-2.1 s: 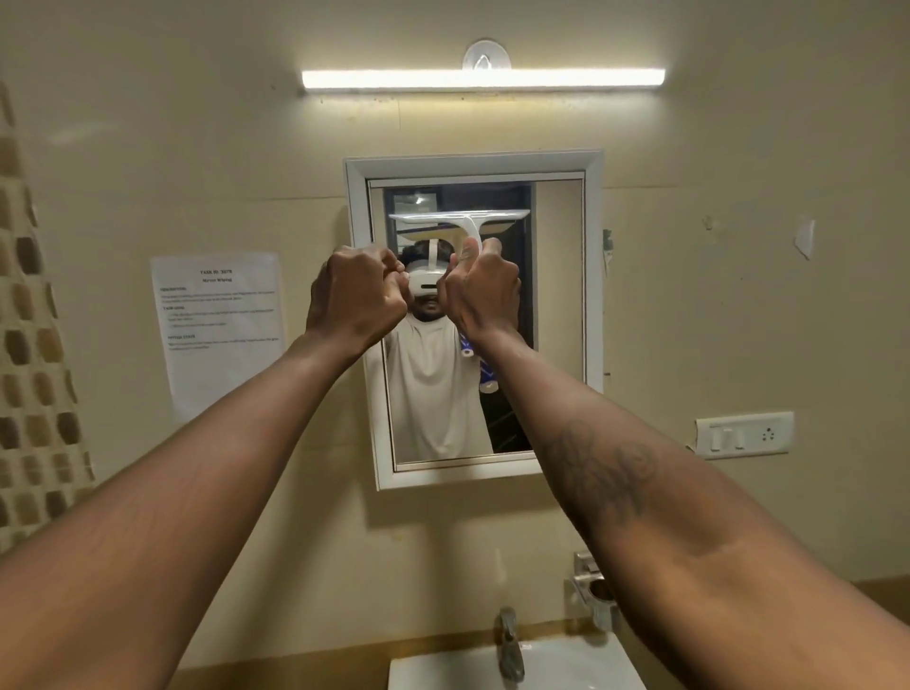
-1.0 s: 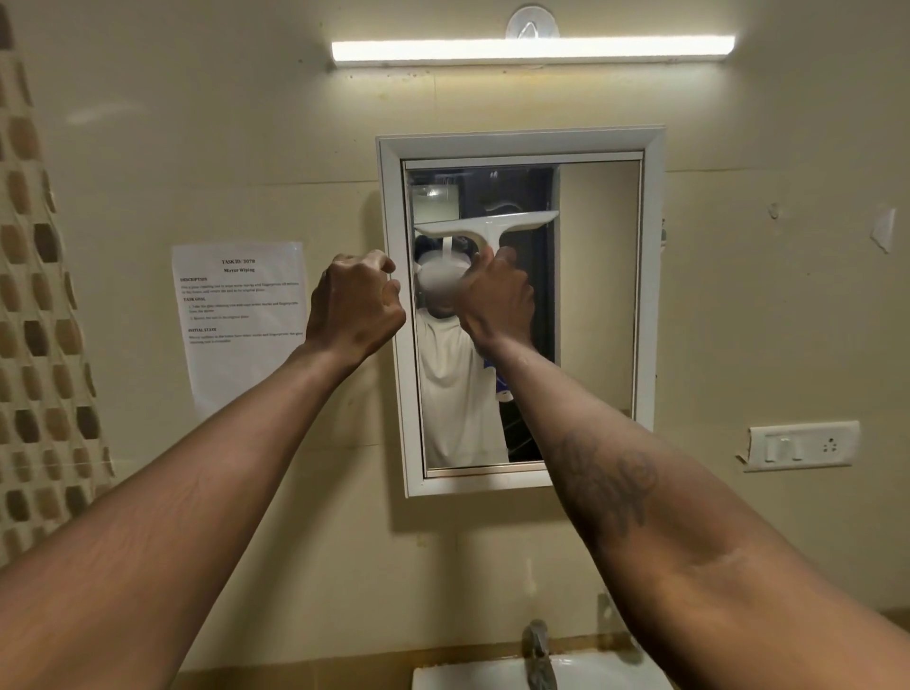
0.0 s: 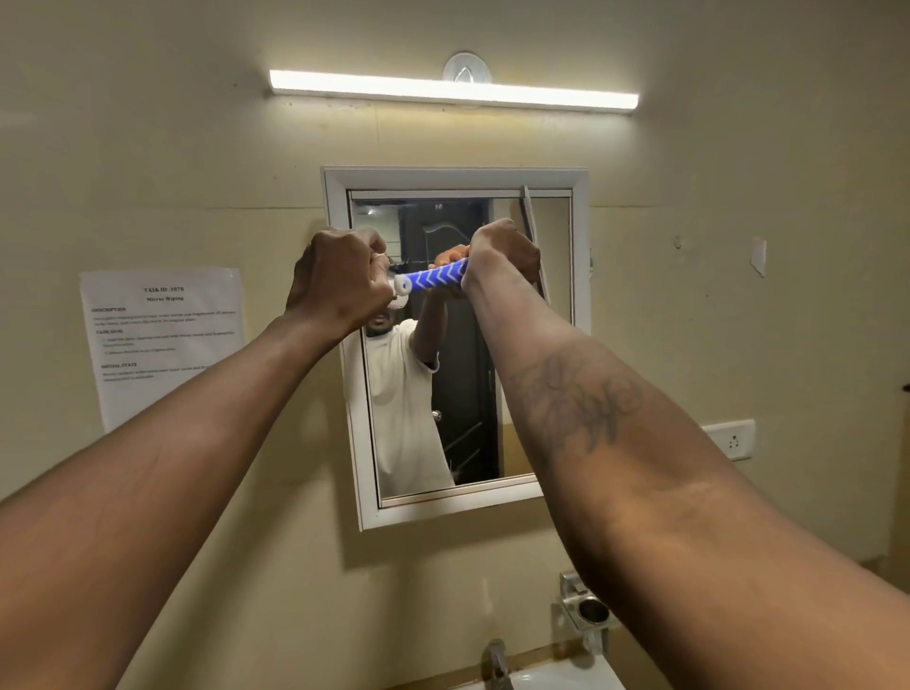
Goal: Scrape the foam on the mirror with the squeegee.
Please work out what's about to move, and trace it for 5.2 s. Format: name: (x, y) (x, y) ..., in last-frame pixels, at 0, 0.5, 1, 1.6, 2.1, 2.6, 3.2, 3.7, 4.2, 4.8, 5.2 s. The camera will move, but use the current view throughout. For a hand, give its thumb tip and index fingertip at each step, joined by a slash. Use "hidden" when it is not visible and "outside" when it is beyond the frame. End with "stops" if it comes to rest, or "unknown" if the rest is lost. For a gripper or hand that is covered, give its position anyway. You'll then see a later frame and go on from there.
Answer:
white squeegee with blue handle: hidden hidden hidden (412, 287) (393, 286) (377, 284) (419, 314) (435, 331) (438, 272) (440, 333) (439, 373)
left hand: (382, 257)/(379, 251) (379, 262)/(377, 251) (363, 256)/(361, 245) (301, 256)/(303, 251) (274, 253)/(277, 246) (263, 270)/(267, 262) (284, 303)/(288, 291) (301, 323)/(305, 311) (291, 302)/(295, 290) (316, 341)/(323, 332) (322, 364)/(331, 357)

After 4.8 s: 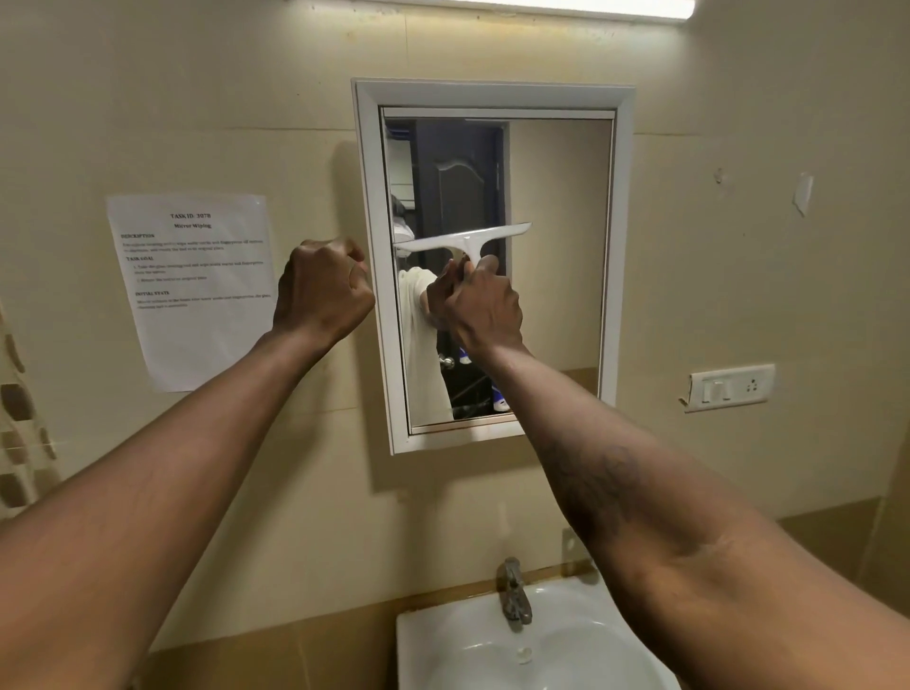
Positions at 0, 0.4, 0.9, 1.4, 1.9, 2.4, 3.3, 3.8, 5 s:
white squeegee with blue handle: (473, 262) (471, 303) (473, 358) (476, 399) (477, 424) (478, 441) (504, 212) (506, 185) (517, 407)
left hand: (353, 264)/(358, 257) (359, 288)/(366, 282) (374, 316)/(377, 309) (386, 368)/(386, 361) (391, 404)/(392, 394) (401, 411)/(400, 399) (404, 238)/(401, 230) (411, 229)/(406, 223) (428, 348)/(428, 338)
right hand: (456, 260)/(472, 275) (455, 305)/(472, 316) (465, 373)/(475, 375) (469, 414)/(479, 414) (471, 442)/(480, 438) (470, 460)/(478, 453) (502, 200)/(505, 218) (500, 180)/(503, 195) (512, 413)/(517, 421)

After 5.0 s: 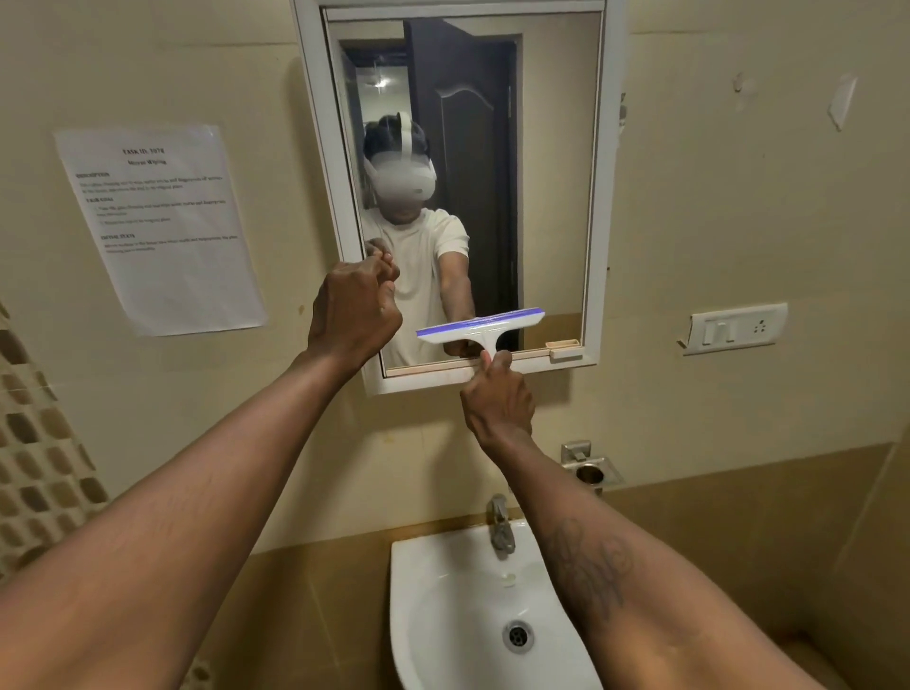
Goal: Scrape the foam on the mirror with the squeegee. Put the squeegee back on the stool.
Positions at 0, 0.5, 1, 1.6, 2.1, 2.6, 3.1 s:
white squeegee with blue handle: (489, 349) (494, 375) (598, 427) (728, 478) (765, 553) (712, 628) (682, 663)
left hand: (386, 287)/(388, 277) (410, 346)/(408, 331) (525, 436)/(524, 421) (694, 486)/(690, 464) (775, 549)/(751, 550) (722, 622)/(708, 642) (682, 663)/(667, 665)
right hand: (483, 355)/(490, 363) (494, 381)/(493, 393) (600, 426)/(605, 437) (728, 475)/(733, 487) (766, 554)/(770, 564) (710, 620)/(714, 630) (683, 661)/(688, 680)

